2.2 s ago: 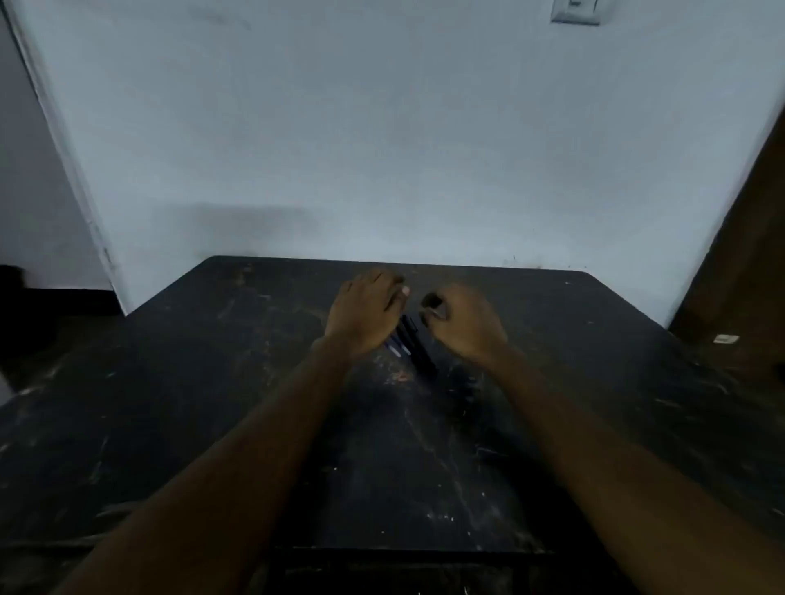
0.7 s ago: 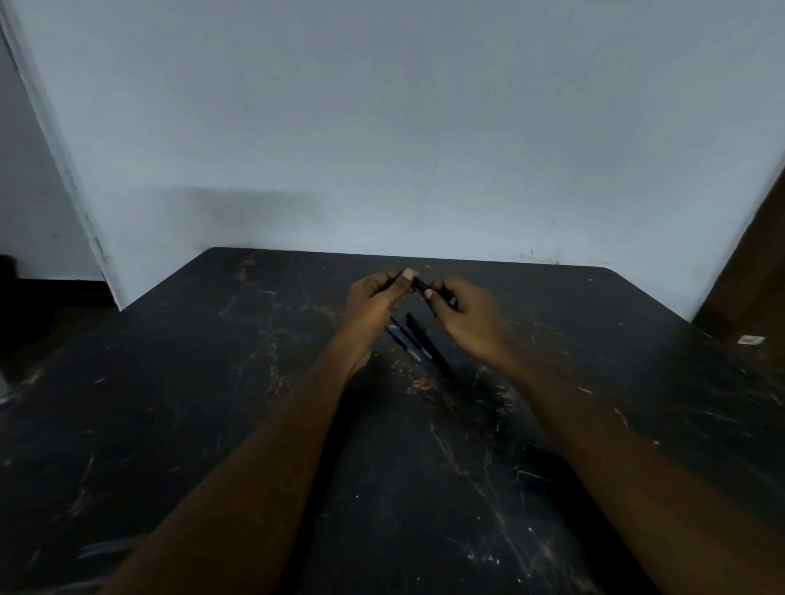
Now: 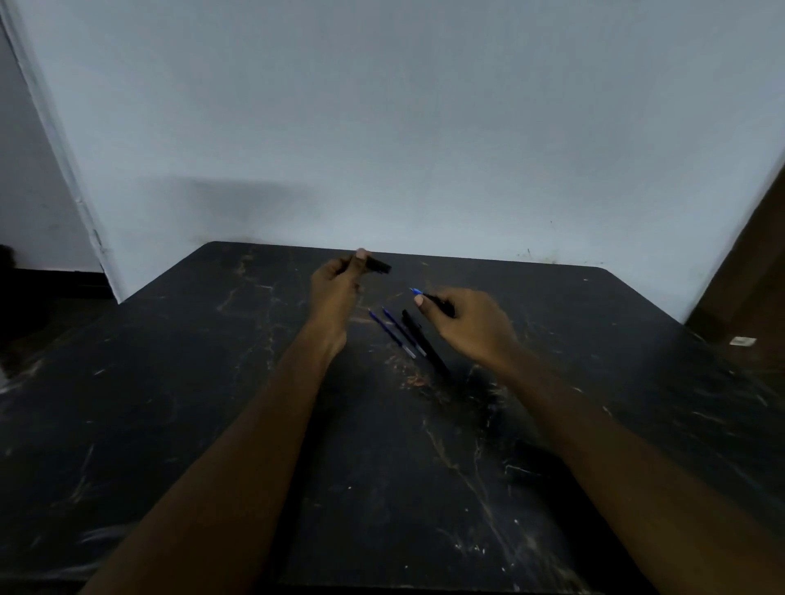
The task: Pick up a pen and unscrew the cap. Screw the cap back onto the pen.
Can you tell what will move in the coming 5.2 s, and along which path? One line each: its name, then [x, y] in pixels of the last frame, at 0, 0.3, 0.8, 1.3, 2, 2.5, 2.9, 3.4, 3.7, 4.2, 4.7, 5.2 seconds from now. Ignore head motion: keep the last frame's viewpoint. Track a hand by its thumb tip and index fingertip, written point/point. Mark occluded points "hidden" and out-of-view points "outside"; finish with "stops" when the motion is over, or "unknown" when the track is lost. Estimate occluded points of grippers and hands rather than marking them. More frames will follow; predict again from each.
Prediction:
black pen barrel: [442, 305] [450, 304] [438, 306] [436, 299] [428, 295] [431, 291] [431, 298] stops
black pen cap: [373, 264] [369, 315] [343, 335] hidden hidden hidden hidden hidden hidden hidden hidden hidden
black and blue pen tip section: [421, 294] [430, 293] [418, 295] [405, 282] [399, 278] [403, 274] [399, 280] stops
left hand: [363, 251]/[371, 263] [369, 298]/[367, 301] [355, 312]/[346, 315] [398, 281]/[404, 278] [393, 267]/[394, 266] [395, 267]/[395, 266] [398, 275]/[389, 259] [396, 272]/[378, 257] [395, 276]/[382, 255] [397, 270]/[383, 253] [394, 271]/[385, 262] [393, 264]/[380, 256]
right hand: [423, 294]/[433, 310] [431, 294]/[436, 308] [422, 300]/[430, 322] [420, 294]/[413, 291] [414, 290]/[412, 300] [419, 287]/[419, 293] [417, 293]/[415, 299] [412, 297]/[414, 305] [418, 295]/[417, 305] [419, 294]/[418, 302] [417, 296]/[416, 305] [414, 297]/[412, 302]

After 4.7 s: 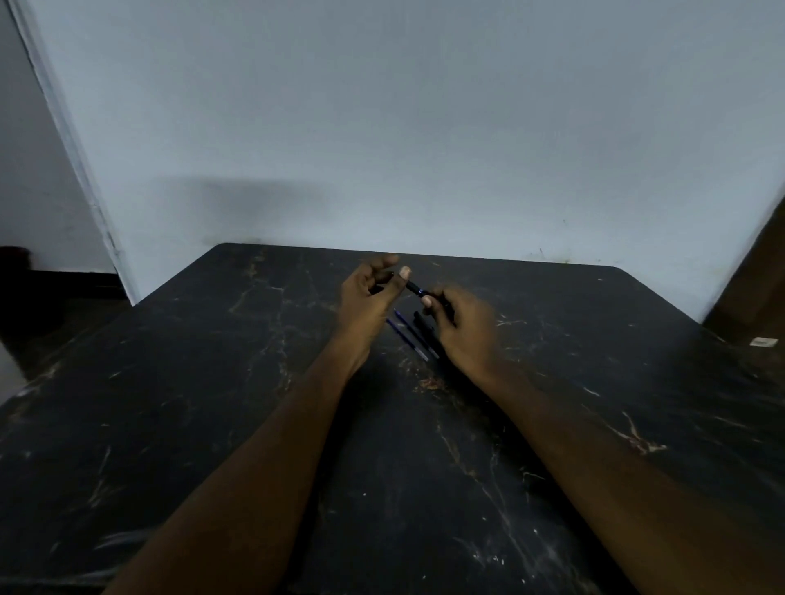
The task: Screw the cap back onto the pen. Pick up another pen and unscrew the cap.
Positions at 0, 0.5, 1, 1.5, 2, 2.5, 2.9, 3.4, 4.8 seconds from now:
black and blue pen tip section: [410, 285] [407, 285] [410, 284] [412, 283] [384, 270] [348, 311] [360, 330] [364, 337] [355, 335]
left hand: [406, 273]/[397, 264] [406, 266]/[392, 258] [404, 273]/[390, 256] [406, 272]/[408, 274] [378, 254]/[386, 272] [358, 293]/[341, 310] [368, 314]/[352, 319] [381, 319]/[360, 319] [368, 291]/[356, 306]
right hand: [429, 298]/[428, 307] [427, 299]/[424, 304] [429, 297]/[427, 305] [432, 296]/[427, 301] [433, 299]/[423, 286] [439, 294]/[434, 288] [438, 295]/[431, 289] stops

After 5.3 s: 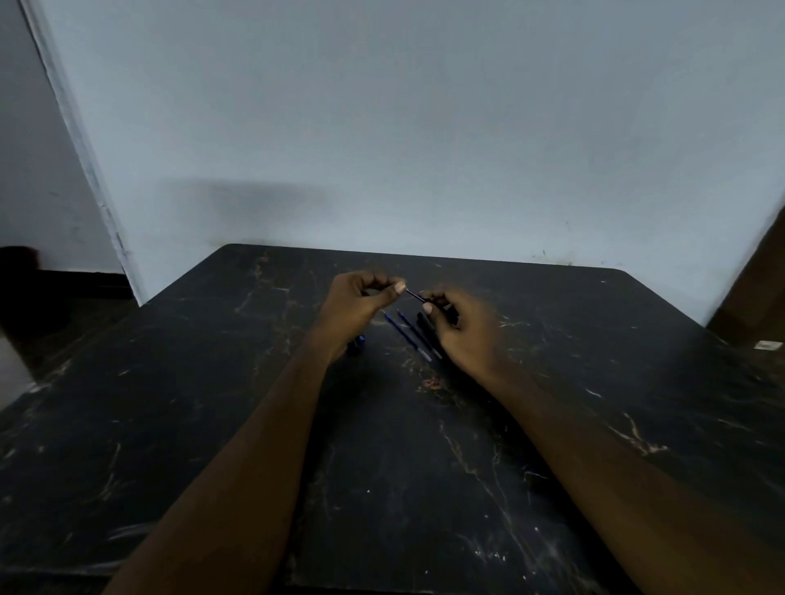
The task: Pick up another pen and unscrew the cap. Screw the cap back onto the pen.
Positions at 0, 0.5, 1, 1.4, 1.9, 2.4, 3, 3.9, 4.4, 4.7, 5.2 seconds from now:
black pen barrel: [446, 310] [449, 307] [450, 306] [452, 310] [448, 318] [439, 326] [461, 304] [458, 303] [450, 306] [449, 308] [443, 309]
blue ink refill: [413, 294] [374, 280] [335, 341] [330, 352] [336, 363] stops
blue ink refill: [420, 335] [420, 335] [420, 335] [420, 335] [420, 335] [414, 328] [415, 294] [399, 287] [384, 277] [386, 281] [410, 291]
left hand: [403, 284]/[404, 282] [340, 251]/[344, 263] [341, 301]/[327, 319] [342, 312]/[331, 317] [346, 289]/[333, 309] [385, 287]/[372, 305] [396, 292]/[374, 318] [381, 264]/[385, 280] [357, 259]/[365, 273] [360, 262]/[367, 275] [399, 275]/[401, 289]
right hand: [429, 305]/[423, 297] [432, 303]/[427, 296] [434, 301]/[430, 298] [432, 305]/[433, 301] [429, 322]/[442, 326] [424, 334]/[440, 339] [432, 307]/[437, 318] [425, 297]/[434, 303] [439, 304]/[445, 312] [435, 305]/[432, 305] [429, 306]/[428, 292]

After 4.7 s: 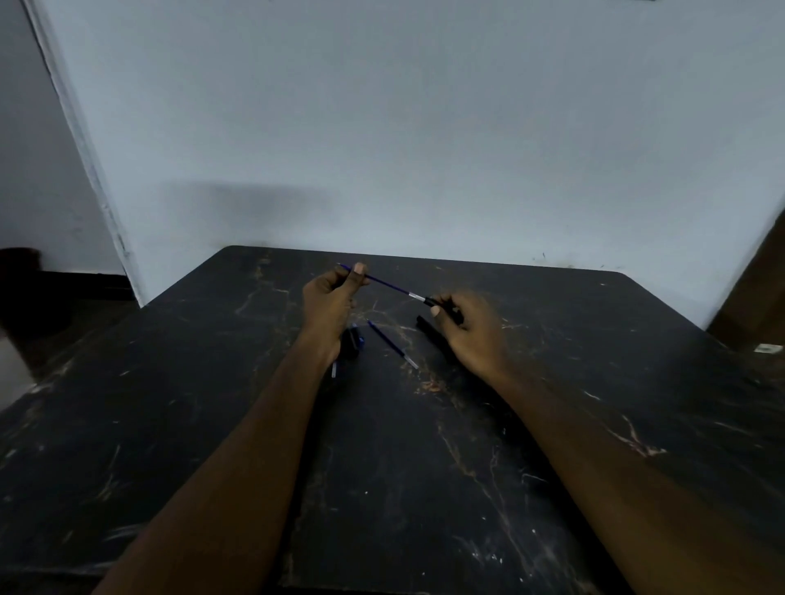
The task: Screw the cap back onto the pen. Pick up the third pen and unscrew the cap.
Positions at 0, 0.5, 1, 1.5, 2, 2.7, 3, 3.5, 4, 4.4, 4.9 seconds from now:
black and blue pen tip section: [358, 337] [358, 337] [358, 337] [358, 337] [358, 337] [365, 340] [361, 342] [363, 333] [377, 274] [381, 276] [396, 289]
blue ink refill: [386, 283] [410, 293] [408, 291] [411, 286] [423, 281] [423, 280] [424, 280] [424, 281] [416, 287] [411, 292] [416, 300]
left hand: [360, 265]/[367, 277] [399, 277]/[400, 292] [403, 278]/[402, 287] [398, 270]/[396, 275] [367, 314]/[358, 317] [379, 312]/[356, 326] [382, 330]/[356, 331] [377, 321]/[358, 333] [374, 269]/[377, 267] [375, 269]/[382, 273] [395, 282]/[395, 277]

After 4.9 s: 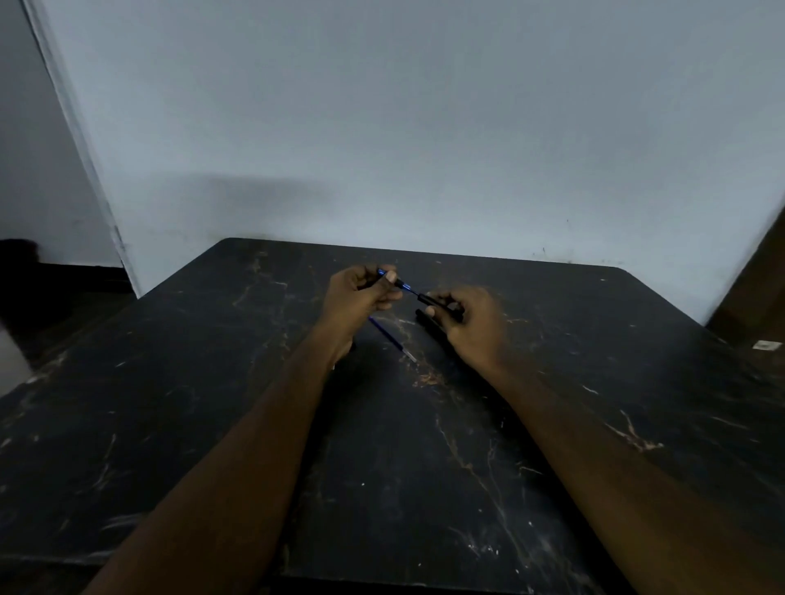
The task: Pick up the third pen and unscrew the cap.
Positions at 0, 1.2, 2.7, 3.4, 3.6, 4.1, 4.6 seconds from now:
black and blue pen tip section: [395, 281] [409, 289] stops
left hand: [394, 275]/[394, 270] [410, 286]/[409, 277] [405, 286]/[405, 275] [403, 277]/[403, 275] [404, 271]/[397, 289] [406, 271]/[402, 290] [406, 281]/[405, 281]

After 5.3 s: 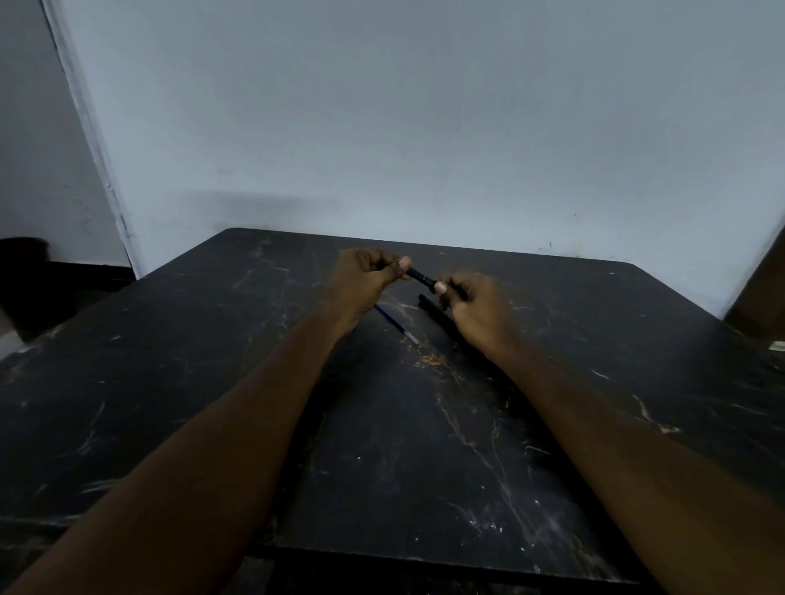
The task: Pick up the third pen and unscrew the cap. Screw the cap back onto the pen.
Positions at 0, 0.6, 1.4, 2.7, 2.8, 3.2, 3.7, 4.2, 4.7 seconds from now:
black pen cap: hidden [349, 318] [371, 305] [383, 250] [383, 250] [386, 252] [407, 262] [409, 267] [407, 256]
black and blue pen tip section: [415, 274] [424, 258] [424, 255] [415, 267] [415, 266] [418, 266] hidden hidden hidden
blue ink refill: [395, 323] [395, 323] [403, 319] [427, 315] stops
left hand: [407, 262]/[409, 272] [377, 274]/[333, 294] [376, 309]/[370, 302] [387, 238]/[390, 249] [386, 237]/[389, 248] [390, 242]/[384, 252] [411, 257]/[411, 266] [413, 262]/[410, 270] [412, 251]/[411, 258]
right hand: [439, 284]/[440, 303] [449, 273]/[447, 292] [448, 272]/[446, 291] [441, 279]/[441, 287] [442, 278]/[440, 287] [441, 280]/[443, 279] [441, 280]/[440, 291] [444, 284]/[444, 300] [435, 277]/[437, 283]

